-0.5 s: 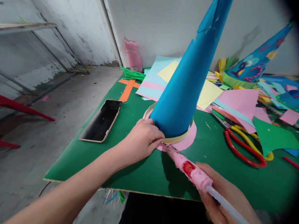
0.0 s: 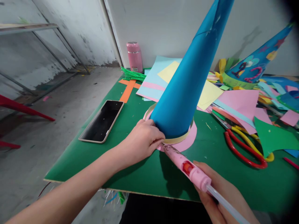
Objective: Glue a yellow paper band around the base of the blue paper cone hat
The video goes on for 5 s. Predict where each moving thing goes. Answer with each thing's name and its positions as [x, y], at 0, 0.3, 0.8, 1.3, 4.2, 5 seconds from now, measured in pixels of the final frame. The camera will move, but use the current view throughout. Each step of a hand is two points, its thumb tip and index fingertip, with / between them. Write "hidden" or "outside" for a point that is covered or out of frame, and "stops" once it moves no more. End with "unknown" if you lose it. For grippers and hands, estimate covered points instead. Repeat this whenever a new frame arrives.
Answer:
yellow paper band: [174, 141] [174, 141] [174, 140] [173, 141] [168, 139] [158, 138]
pink hot glue gun: [191, 170] [194, 171] [194, 171] [197, 172] [255, 133] [256, 134]
left hand: [163, 140]/[162, 147] [163, 141]/[162, 148] [163, 140]/[162, 147] [163, 140]/[162, 147] [166, 166]/[167, 153] [165, 165]/[166, 153]
right hand: [200, 184]/[189, 169] [206, 187]/[194, 171] [201, 187]/[191, 171] [205, 188]/[194, 172] [234, 141]/[235, 128] [168, 138]/[164, 131]

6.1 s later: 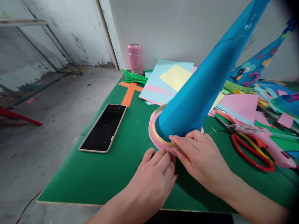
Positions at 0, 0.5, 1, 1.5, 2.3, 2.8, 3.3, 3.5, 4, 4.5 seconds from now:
blue paper cone hat with pink brim: [199, 95] [197, 95] [199, 95] [199, 95] [200, 95] [188, 106] [183, 112] [186, 113] [188, 111] [199, 108]
yellow paper band: [166, 144] [162, 143] [163, 143] [164, 144] [164, 144] [187, 152] [187, 152] [187, 152] [183, 155] [180, 149]
left hand: [178, 174]/[177, 160] [179, 175]/[176, 159] [178, 175]/[176, 159] [178, 176]/[177, 157] [178, 175]/[177, 159] [181, 178]/[178, 154] [161, 174]/[165, 163] [158, 162]/[154, 141] [169, 158]/[147, 115] [167, 154]/[151, 116]
right hand: [177, 148]/[170, 139] [177, 148]/[168, 136] [176, 148]/[170, 137] [175, 148]/[168, 138] [174, 148]/[169, 140] [214, 137]/[209, 125] [202, 167]/[192, 157] [204, 167]/[196, 153] [192, 157]/[203, 119] [192, 153]/[201, 120]

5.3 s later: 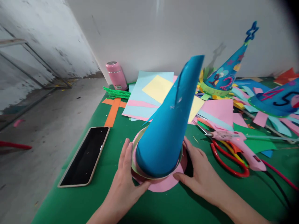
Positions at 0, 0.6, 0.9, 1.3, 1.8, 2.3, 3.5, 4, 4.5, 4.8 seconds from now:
blue paper cone hat with pink brim: [168, 131] [162, 140] [166, 140] [171, 138] [174, 134] [172, 129] [167, 120] stops
yellow paper band: [156, 180] [160, 176] [159, 177] [158, 180] [156, 185] [140, 181] [142, 169] [143, 169] [150, 168] [153, 168]
left hand: [148, 173]/[132, 142] [151, 172]/[135, 142] [150, 175]/[135, 143] [152, 177]/[130, 144] [149, 180]/[129, 150] [148, 183]/[136, 157] [153, 186]/[149, 168] [153, 186]/[149, 168] stops
right hand: [177, 172]/[184, 137] [190, 162]/[182, 143] [192, 162]/[185, 147] [189, 163]/[185, 147] [194, 176]/[192, 163] [158, 180]/[149, 166] [155, 166]/[151, 158] [155, 167]/[152, 160] [166, 167]/[161, 160] [177, 161]/[170, 158]

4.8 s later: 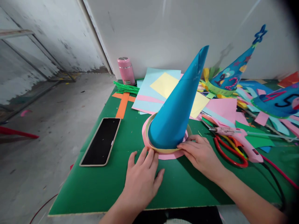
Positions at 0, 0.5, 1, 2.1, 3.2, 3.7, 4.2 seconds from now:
blue paper cone hat with pink brim: [175, 113] [173, 114] [171, 112] stops
yellow paper band: [165, 151] [165, 151] [159, 150] [158, 150] [162, 151] [169, 149] [172, 149]
left hand: [162, 167]/[159, 155] [160, 166]/[158, 155] [159, 167]/[159, 159] [159, 167]/[158, 158] [159, 151]/[158, 152] [161, 148]/[159, 155] [163, 148]/[160, 157]
right hand: [183, 150]/[177, 147] [182, 148]/[176, 148] [165, 153]/[158, 143] [163, 151]/[158, 143] [163, 151]/[158, 142] [188, 145]/[186, 133] [192, 144]/[191, 132]

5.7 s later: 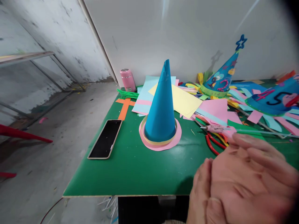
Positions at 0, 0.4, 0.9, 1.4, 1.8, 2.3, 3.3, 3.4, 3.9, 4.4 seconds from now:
blue paper cone hat with pink brim: [161, 114] [161, 114] [161, 117] [160, 123] [162, 119] [164, 117] [169, 121] [170, 120] [163, 125] [161, 125]
yellow paper band: [159, 143] [159, 143] [159, 148] [159, 158] [160, 155] [162, 154] [163, 153] [163, 152] [165, 156] [167, 156]
left hand: [218, 197]/[204, 162] [149, 154]/[142, 141] [135, 125]/[139, 122] unknown

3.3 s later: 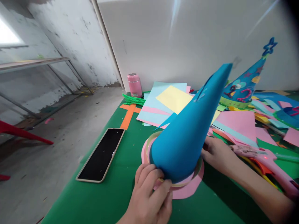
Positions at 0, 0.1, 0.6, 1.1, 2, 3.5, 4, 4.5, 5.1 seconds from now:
blue paper cone hat with pink brim: [185, 137] [186, 136] [180, 142] [178, 142] [178, 129] [177, 125] [176, 125] [184, 133] [184, 133]
yellow paper band: [178, 185] [177, 183] [181, 190] [185, 192] [174, 182] [176, 176] [176, 175] [160, 168] [160, 168]
pink hot glue gun: [266, 159] [266, 159] [266, 159] [266, 159] [266, 159] hidden [285, 167] outside outside
cut pink paper sheet: [239, 123] [239, 123] [239, 123] [239, 123] [239, 123] [239, 123] [237, 130] [249, 133] [243, 135]
left hand: [165, 187]/[175, 186] [162, 184]/[171, 183] [154, 174]/[160, 171] [152, 172]/[159, 169] [154, 178]/[160, 172] [166, 172]/[168, 170] [167, 174]/[167, 175] [203, 189]/[204, 181] [242, 161]/[229, 138]
right hand: [196, 146]/[190, 143] [199, 150]/[192, 143] [206, 172]/[202, 144] [209, 179]/[203, 158] [202, 155]/[200, 138] unknown

